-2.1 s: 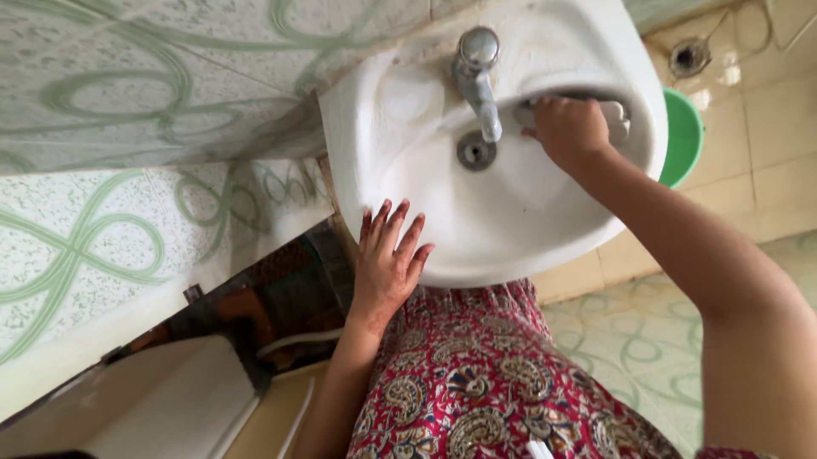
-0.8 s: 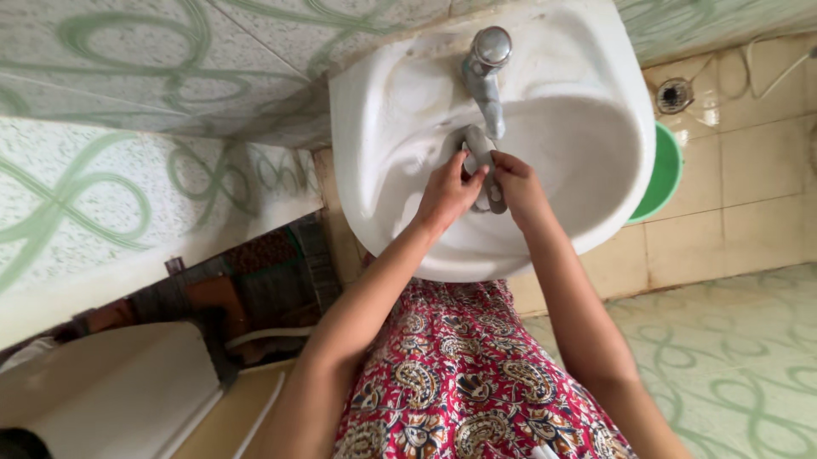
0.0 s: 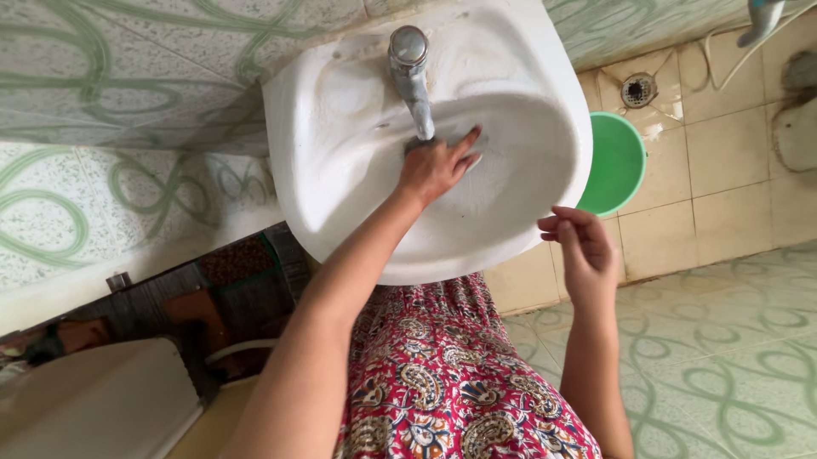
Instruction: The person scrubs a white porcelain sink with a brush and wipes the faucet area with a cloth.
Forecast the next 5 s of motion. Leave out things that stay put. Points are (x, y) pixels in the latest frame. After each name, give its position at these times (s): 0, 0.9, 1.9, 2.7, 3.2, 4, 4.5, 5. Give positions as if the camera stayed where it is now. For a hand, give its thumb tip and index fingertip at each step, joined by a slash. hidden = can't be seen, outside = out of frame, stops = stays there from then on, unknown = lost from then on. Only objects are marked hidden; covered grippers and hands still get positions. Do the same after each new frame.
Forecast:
grey and white scrub brush: (444, 148) (402, 181) (407, 223) (479, 194) (477, 206) (398, 237) (360, 242) (417, 202)
left hand: (474, 159)/(476, 130) (429, 180)/(444, 169) (437, 239)/(452, 231) (498, 199)/(511, 179) (503, 204)/(519, 186) (429, 241)/(440, 231) (385, 223)/(389, 218) (454, 186)/(445, 207)
right hand: (564, 222)/(557, 210) (528, 225)/(522, 213) (498, 226)/(493, 216) (472, 262)/(467, 251) (477, 260)/(470, 251) (476, 264)/(471, 254) (475, 261)/(481, 255) (473, 260)/(480, 253)

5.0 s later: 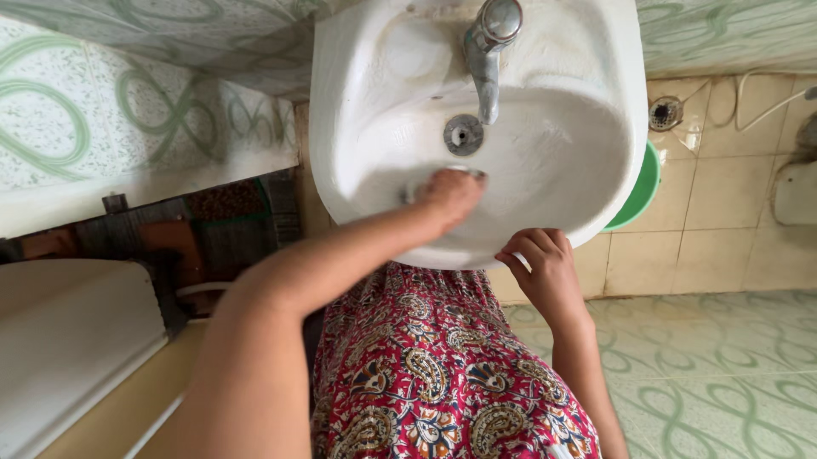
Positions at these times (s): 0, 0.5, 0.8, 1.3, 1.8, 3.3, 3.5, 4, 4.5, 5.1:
grey and white scrub brush: (443, 187) (451, 131) (433, 126) (438, 119) (450, 121) (453, 161) (462, 137) (467, 143) (495, 163) (493, 150)
left hand: (486, 178)/(470, 198) (484, 146)/(499, 135) (460, 140)/(485, 128) (457, 135)/(492, 123) (469, 138)/(499, 125) (473, 131)/(475, 122) (486, 131)/(485, 126) (494, 126)/(486, 119) (499, 150)/(495, 127) (449, 167)/(448, 162)
right hand: (500, 257)/(509, 251) (499, 258)/(506, 255) (500, 259)/(510, 254) (504, 259)/(514, 255) (503, 262)/(512, 257) (506, 257)/(515, 253) (506, 257)/(514, 253) (508, 257)/(516, 253) (493, 208)/(517, 175) (489, 151)/(499, 126)

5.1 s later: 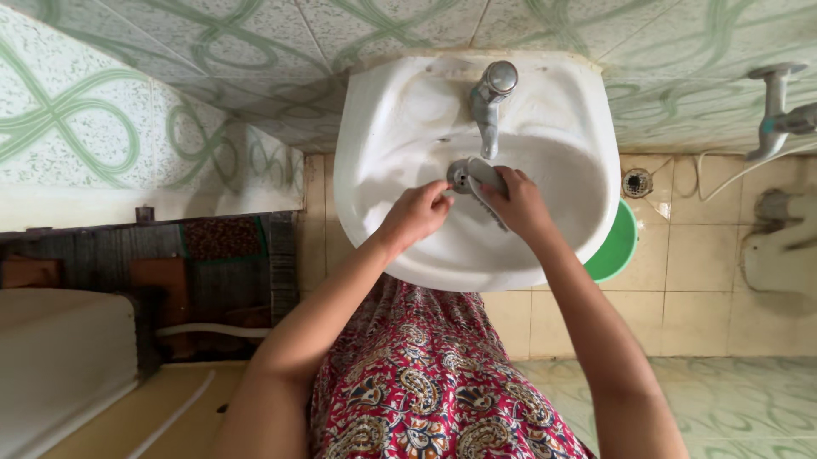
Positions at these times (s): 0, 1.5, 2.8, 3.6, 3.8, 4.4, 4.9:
grey and white scrub brush: (488, 191) (442, 135) (419, 141) (440, 153) (420, 170) stops
left hand: (450, 201)/(449, 197) (372, 235)/(374, 152) (369, 225)/(391, 159) (367, 224)/(394, 164) (370, 223)/(394, 165) (368, 222)/(393, 173) (375, 233)/(396, 173)
right hand: (485, 191)/(494, 172) (438, 123)/(453, 95) (414, 122)/(424, 99) (442, 134)/(456, 113) (427, 149)/(439, 120) (430, 141)/(444, 114) (417, 155)/(429, 128)

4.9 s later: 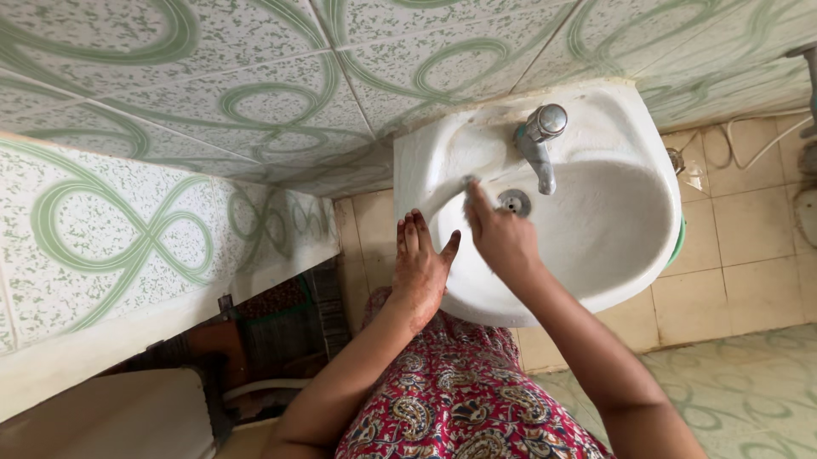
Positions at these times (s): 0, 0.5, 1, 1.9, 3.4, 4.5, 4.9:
grey and white scrub brush: (479, 217) (491, 215) (505, 204) (502, 197) (445, 181) (412, 210) (413, 206)
left hand: (445, 288)/(457, 228) (443, 289)/(456, 233) (443, 287)/(457, 236) (436, 266)/(456, 234) (442, 291)/(457, 245) (389, 285)/(381, 267) (391, 288)/(383, 269)
right hand: (476, 208)/(482, 179) (480, 203)/(488, 173) (490, 196)/(496, 164) (499, 177)/(512, 156) (426, 166)/(438, 143) (395, 208)/(384, 196) (407, 198)/(396, 181)

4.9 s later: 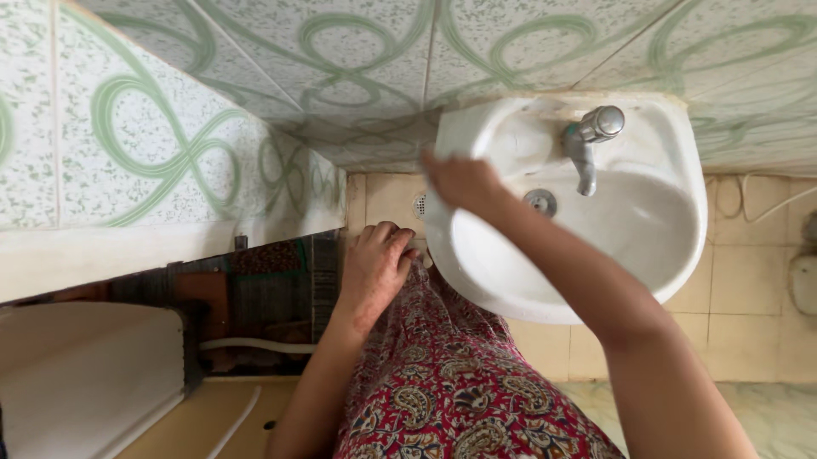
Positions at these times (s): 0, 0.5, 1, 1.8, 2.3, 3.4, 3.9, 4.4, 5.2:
grey and white scrub brush: (447, 182) (452, 228) (455, 209) (487, 287) (500, 260) (623, 214) (562, 264) (666, 180) (622, 190)
left hand: (414, 254)/(409, 234) (413, 249)/(409, 232) (417, 249)/(415, 234) (449, 249)/(449, 236) (436, 249)/(432, 238) (467, 243)/(462, 234) (517, 238)/(518, 225) (535, 224)/(539, 207) (573, 154)/(586, 134)
right hand: (443, 172)/(435, 154) (451, 227)/(437, 205) (438, 209)/(432, 189) (478, 290)/(467, 269) (486, 245)/(486, 234) (596, 214)/(587, 192) (539, 262)/(521, 246) (648, 174)/(668, 158) (603, 177)/(622, 157)

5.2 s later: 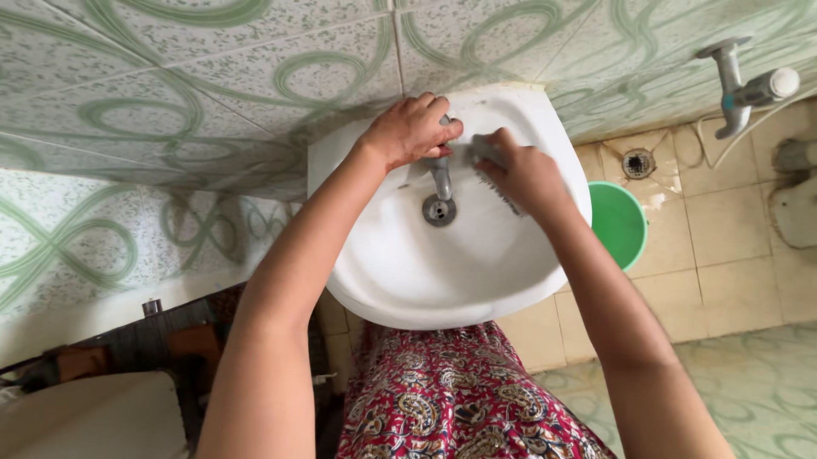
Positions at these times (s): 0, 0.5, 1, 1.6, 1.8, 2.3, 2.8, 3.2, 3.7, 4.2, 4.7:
grey and white scrub brush: (500, 173) (510, 158) (559, 145) (557, 122) (562, 127) (569, 127) (550, 128) (585, 186) (581, 225) (573, 250) (558, 255)
left hand: (445, 150)/(449, 128) (451, 135)/(446, 118) (451, 113)/(437, 104) (448, 114)/(437, 111) (449, 115)/(438, 112) (450, 113)/(441, 110) (450, 115)/(443, 109) (455, 126)/(443, 109) stops
right hand: (478, 166)/(493, 141) (492, 138)/(516, 121) (542, 126)/(567, 108) (546, 95)/(567, 79) (554, 92)/(573, 80) (557, 102)/(580, 93) (536, 109)/(561, 92) (574, 161)/(599, 147) (575, 208)/(602, 200) (569, 237)/(593, 231) (553, 248)/(569, 239)

